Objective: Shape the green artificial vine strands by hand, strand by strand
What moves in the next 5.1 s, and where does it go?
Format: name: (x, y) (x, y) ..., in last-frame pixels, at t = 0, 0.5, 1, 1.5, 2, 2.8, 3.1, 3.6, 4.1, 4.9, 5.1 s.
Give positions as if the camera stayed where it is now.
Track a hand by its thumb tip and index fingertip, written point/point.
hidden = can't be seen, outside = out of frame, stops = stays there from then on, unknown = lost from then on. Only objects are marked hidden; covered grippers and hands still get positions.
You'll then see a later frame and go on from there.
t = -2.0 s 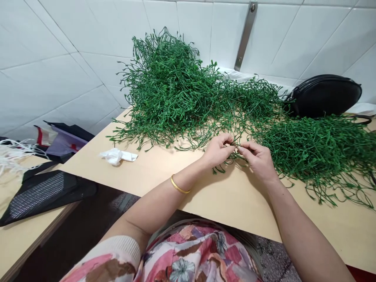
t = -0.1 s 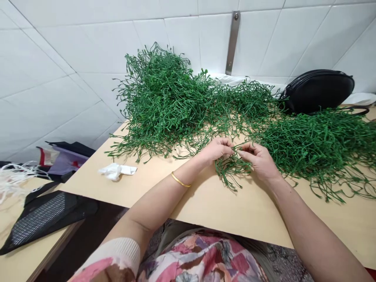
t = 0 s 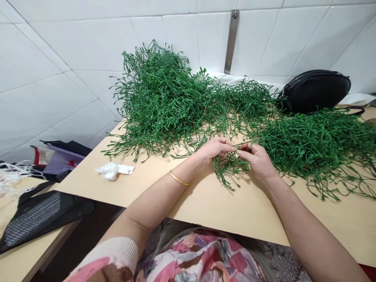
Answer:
left hand: (237, 151)/(231, 149) (234, 151)/(231, 153) (232, 144)/(228, 146) (231, 144)/(226, 146) (236, 148)/(233, 151) (235, 147)/(233, 149) (237, 149)/(237, 152) (236, 150)/(236, 151) (229, 152)/(233, 154) (231, 142)/(228, 140) (230, 146)/(229, 139)
right hand: (236, 151)/(239, 151) (236, 153)/(240, 152) (238, 151)/(241, 147) (245, 149)/(236, 143) (235, 148)/(234, 151) (234, 150)/(232, 148) (236, 150)/(237, 152) (237, 151)/(239, 149) (236, 153)/(238, 159) (306, 121)/(308, 125) (281, 125)/(278, 132)

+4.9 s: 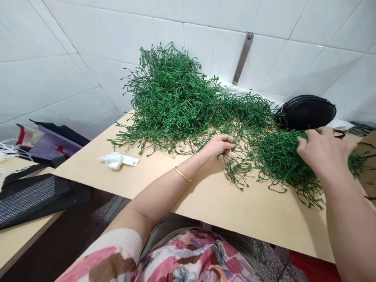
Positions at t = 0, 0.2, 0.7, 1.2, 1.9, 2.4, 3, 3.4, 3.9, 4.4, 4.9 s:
small bunch of green artificial vine strands: (236, 168) (235, 167) (235, 168) (233, 167) (232, 169) (235, 176) (231, 172) (234, 175) (234, 175) (230, 176) (234, 177)
left hand: (236, 147)/(234, 144) (235, 150)/(234, 143) (240, 153)/(238, 149) (233, 154)/(233, 151) (238, 153)/(237, 154) (234, 155)/(234, 158) (240, 150)/(233, 157) (240, 151)/(231, 156) (236, 143)/(233, 153) (238, 143)/(234, 153) (240, 144)/(235, 154)
right hand: (300, 137)/(302, 140) (282, 137)/(278, 143) (240, 154)/(237, 152) (242, 155)/(236, 153) (237, 155)/(239, 156) (238, 155)/(242, 164) (237, 155)/(239, 163) (255, 171)/(257, 183) (279, 145)/(272, 141) (239, 152)/(234, 149) (236, 153)/(236, 154)

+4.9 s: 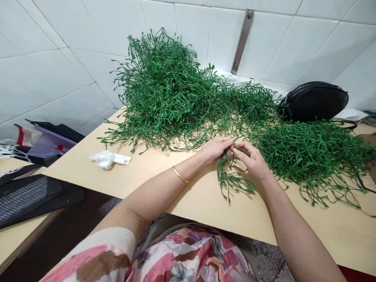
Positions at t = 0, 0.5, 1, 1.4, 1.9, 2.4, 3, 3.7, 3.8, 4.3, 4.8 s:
small bunch of green artificial vine strands: (231, 175) (231, 178) (222, 182) (217, 164) (213, 162) (220, 167) (221, 171) (221, 172) (222, 172) (227, 164) (229, 169)
green artificial vine strand: hidden hidden (262, 161) (288, 159) hidden hidden hidden hidden hidden hidden hidden
left hand: (237, 139)/(232, 150) (238, 146)/(234, 155) (246, 148)/(235, 158) (228, 122)/(224, 135) (227, 126)/(226, 133) (232, 134)/(229, 142) (235, 138)/(229, 143) (240, 144)/(233, 145) (238, 143)/(232, 144) (229, 138)/(228, 140) (231, 139)/(229, 142)
right hand: (233, 150)/(233, 150) (234, 144)/(239, 155) (251, 147)/(254, 161) (289, 133)/(282, 148) (278, 140)/(280, 135) (244, 157)/(241, 152) (228, 150)/(228, 149) (232, 150)/(232, 152) (230, 151)/(232, 154) (231, 159)/(233, 165) (236, 147)/(235, 148)

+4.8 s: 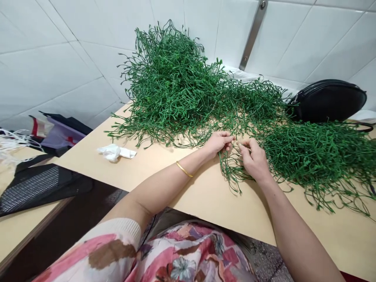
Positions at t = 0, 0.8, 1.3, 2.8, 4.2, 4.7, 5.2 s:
small bunch of green artificial vine strands: (233, 168) (237, 171) (224, 171) (240, 157) (234, 161) (235, 167) (230, 163)
left hand: (235, 137)/(233, 140) (240, 140)/(235, 141) (238, 138)/(231, 141) (237, 133)/(235, 133) (242, 142)/(236, 146) (241, 145)/(234, 150) (243, 143)/(235, 146)
right hand: (240, 146)/(240, 147) (234, 148)/(234, 154) (230, 163)/(234, 175) (272, 133)/(268, 140) (245, 147)/(241, 149) (239, 149)/(236, 150) (241, 148)/(240, 149)

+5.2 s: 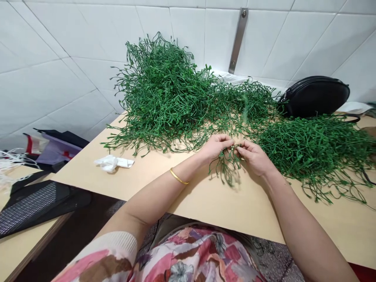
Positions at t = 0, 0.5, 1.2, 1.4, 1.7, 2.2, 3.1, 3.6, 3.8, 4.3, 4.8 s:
small bunch of green artificial vine strands: (227, 163) (220, 164) (218, 164) (214, 158) (222, 163) (231, 166) (226, 163) (226, 164) (227, 165) (222, 167) (219, 168)
left hand: (237, 143)/(231, 146) (233, 149)/(229, 149) (222, 146)/(224, 150) (223, 141)/(219, 142) (232, 145)/(229, 146) (234, 151)/(232, 148) (226, 148)/(227, 142) (230, 147)/(227, 143) (232, 149)/(230, 146) (234, 152)/(230, 149) (231, 152)/(231, 150)
right hand: (236, 148)/(235, 148) (234, 149)/(229, 146) (232, 155)/(234, 162) (242, 146)/(242, 152) (241, 145)/(238, 145) (233, 147)/(232, 148) (297, 132)/(312, 120) (239, 147)/(234, 146) (236, 149)/(232, 146) (235, 152)/(229, 150) (236, 151)/(232, 152)

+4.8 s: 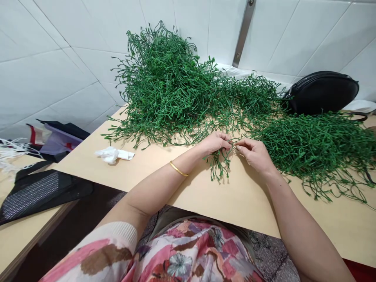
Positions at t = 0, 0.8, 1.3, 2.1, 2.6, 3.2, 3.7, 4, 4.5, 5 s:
left hand: (231, 148)/(231, 146) (231, 149)/(226, 148) (232, 150)/(230, 151) (237, 146)/(231, 146) (237, 142)/(235, 142) stops
right hand: (236, 147)/(233, 148) (231, 153)/(224, 147) (234, 149)/(232, 156) (236, 142)/(238, 151) (258, 132)/(263, 139) (238, 146)/(231, 138) (234, 142)/(231, 141) (234, 143)/(233, 144) (234, 148)/(234, 149) (235, 164)/(235, 175)

